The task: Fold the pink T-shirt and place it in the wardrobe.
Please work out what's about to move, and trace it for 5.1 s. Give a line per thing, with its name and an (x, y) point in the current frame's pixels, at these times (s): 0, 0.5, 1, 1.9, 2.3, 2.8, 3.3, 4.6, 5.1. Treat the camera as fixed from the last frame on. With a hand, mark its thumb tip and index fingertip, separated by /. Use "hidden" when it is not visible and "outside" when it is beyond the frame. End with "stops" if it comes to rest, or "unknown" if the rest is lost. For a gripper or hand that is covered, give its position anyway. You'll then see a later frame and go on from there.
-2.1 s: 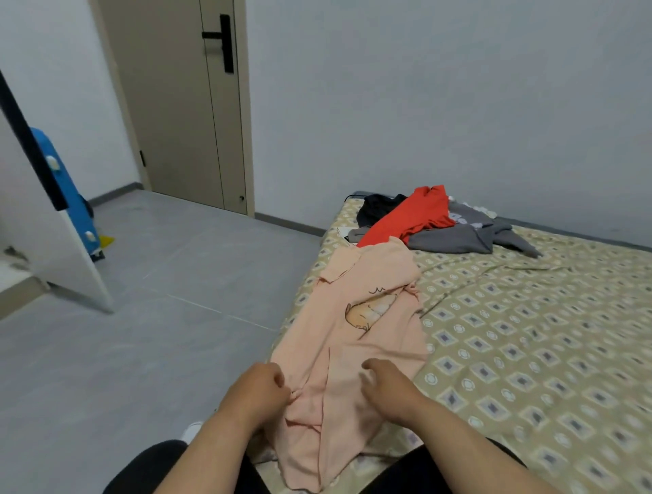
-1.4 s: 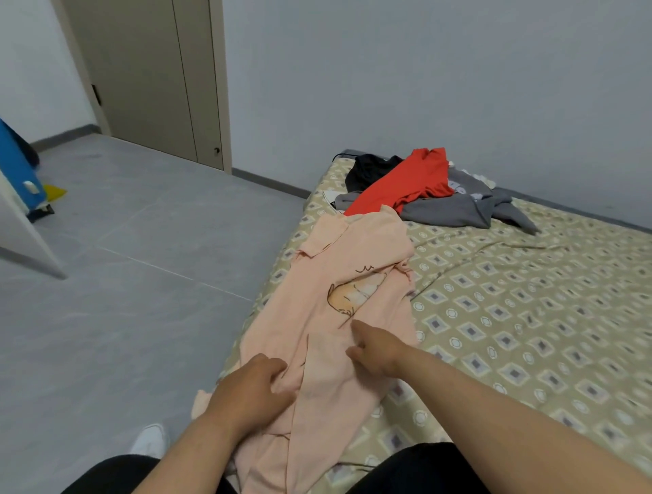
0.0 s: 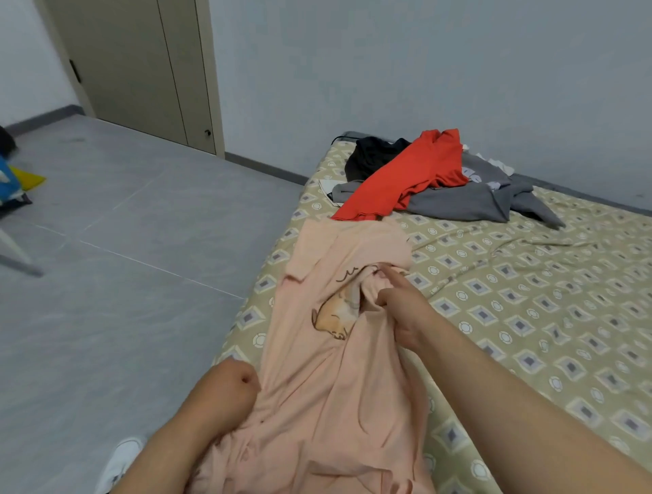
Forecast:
pink T-shirt with dog print: (331, 362) (295, 442) (294, 440) (275, 476) outside (331, 453) hidden hidden (471, 372)
left hand: (244, 390)/(263, 391) (264, 388)/(252, 358) (226, 380)/(237, 368) (262, 346)/(290, 329) (139, 282)/(186, 270) unknown
right hand: (379, 305)/(376, 266) (337, 418)/(331, 419) (347, 394)/(324, 373) (299, 437)/(317, 427) (347, 379)/(358, 394) outside unknown

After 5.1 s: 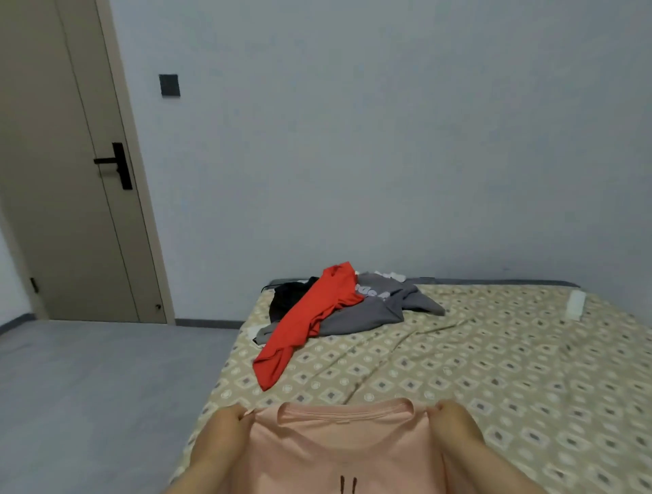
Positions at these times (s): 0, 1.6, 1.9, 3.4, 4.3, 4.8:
pink T-shirt with dog print: (346, 463) (316, 449) (309, 461) outside outside outside
left hand: (250, 407)/(244, 430) outside outside outside outside outside
right hand: (432, 409)/(428, 423) outside/(374, 493) outside outside outside outside

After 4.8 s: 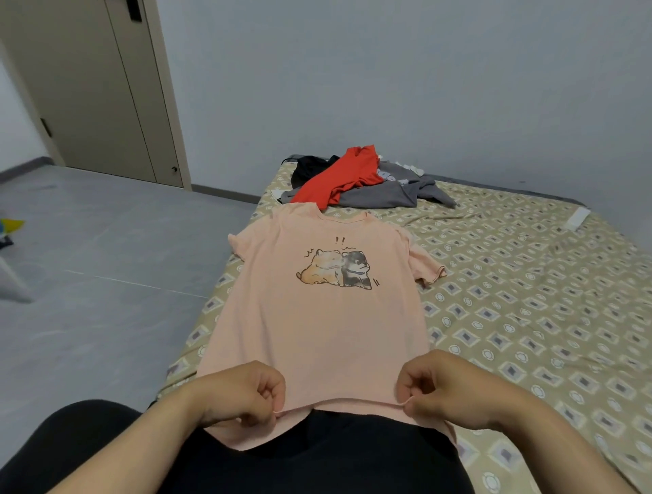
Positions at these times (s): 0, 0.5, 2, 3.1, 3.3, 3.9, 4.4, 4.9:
pink T-shirt with dog print: (331, 311) (322, 306) (317, 251) (319, 250) (319, 253) (318, 255) (319, 255) (324, 256)
left hand: (262, 422)/(273, 415) (280, 354)/(286, 352) (232, 250)/(234, 247) (221, 220)/(220, 210) (217, 229)/(230, 249) (228, 272)/(223, 265) (228, 250)/(235, 247) (279, 231)/(281, 219)
right hand: (410, 406)/(405, 408) (344, 331)/(340, 319) (279, 273)/(285, 260) stops

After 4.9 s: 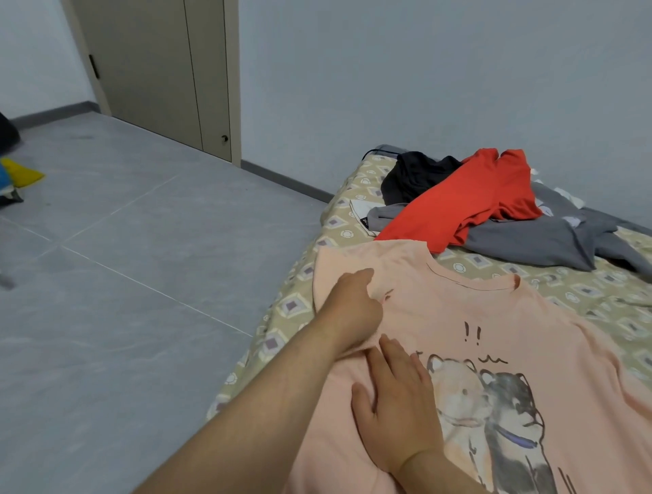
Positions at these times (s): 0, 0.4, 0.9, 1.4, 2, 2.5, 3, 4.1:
pink T-shirt with dog print: (458, 382) (472, 400) (446, 430) (441, 405) (566, 452) (615, 469) (615, 471) (579, 408)
left hand: (368, 301)/(371, 270) (358, 320)/(349, 286) (373, 324)/(357, 291) (635, 437)/(595, 389) outside outside outside outside
right hand: (359, 389)/(368, 355) (362, 382)/(376, 345) (508, 394)/(495, 380) outside outside outside outside outside

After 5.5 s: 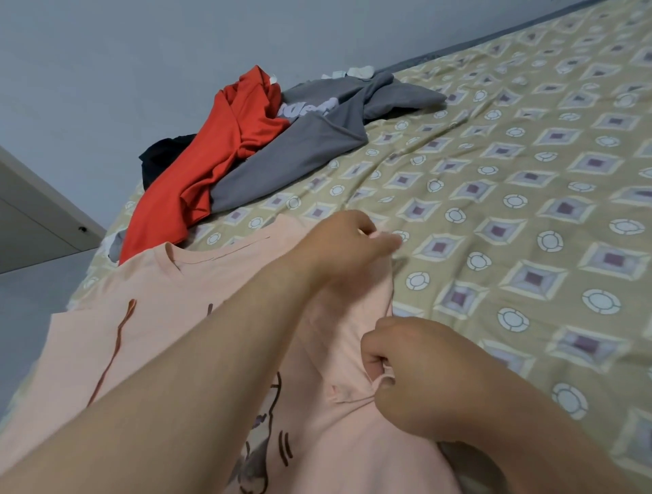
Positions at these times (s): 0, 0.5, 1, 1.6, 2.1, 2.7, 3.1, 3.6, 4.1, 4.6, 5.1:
pink T-shirt with dog print: (204, 326) (287, 396) (275, 392) (271, 396) (184, 381) (201, 378) (189, 401) (238, 422) (195, 400) (192, 423) outside
left hand: (397, 233)/(378, 238) (353, 213)/(362, 207) (323, 259)/(319, 254) (280, 239)/(270, 251) (294, 275)/(295, 252) (317, 274)/(303, 263) (307, 349)/(295, 372) (318, 252)/(311, 234) (314, 326)/(298, 281) (316, 373)/(291, 322) outside
right hand: (378, 367)/(373, 368) (367, 362)/(352, 357) (364, 360)/(335, 325) (364, 359)/(327, 316) (334, 374)/(340, 350) (341, 364)/(334, 345) (344, 361)/(337, 351) (340, 367)/(334, 354) (325, 361)/(329, 318) (334, 354)/(341, 321) outside/(384, 422)

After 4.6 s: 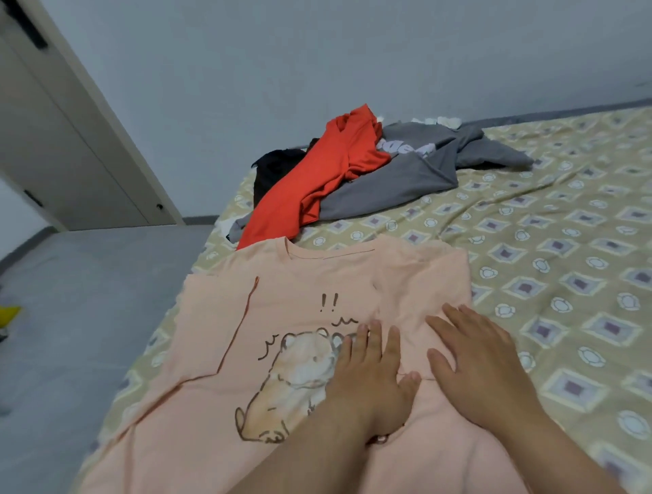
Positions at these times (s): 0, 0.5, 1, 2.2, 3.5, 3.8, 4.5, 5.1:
pink T-shirt with dog print: (306, 382) (291, 454) outside hidden hidden hidden outside (310, 430)
left hand: (421, 363)/(390, 321) outside outside outside unknown
right hand: (433, 353)/(431, 330) (444, 488)/(484, 409) outside unknown

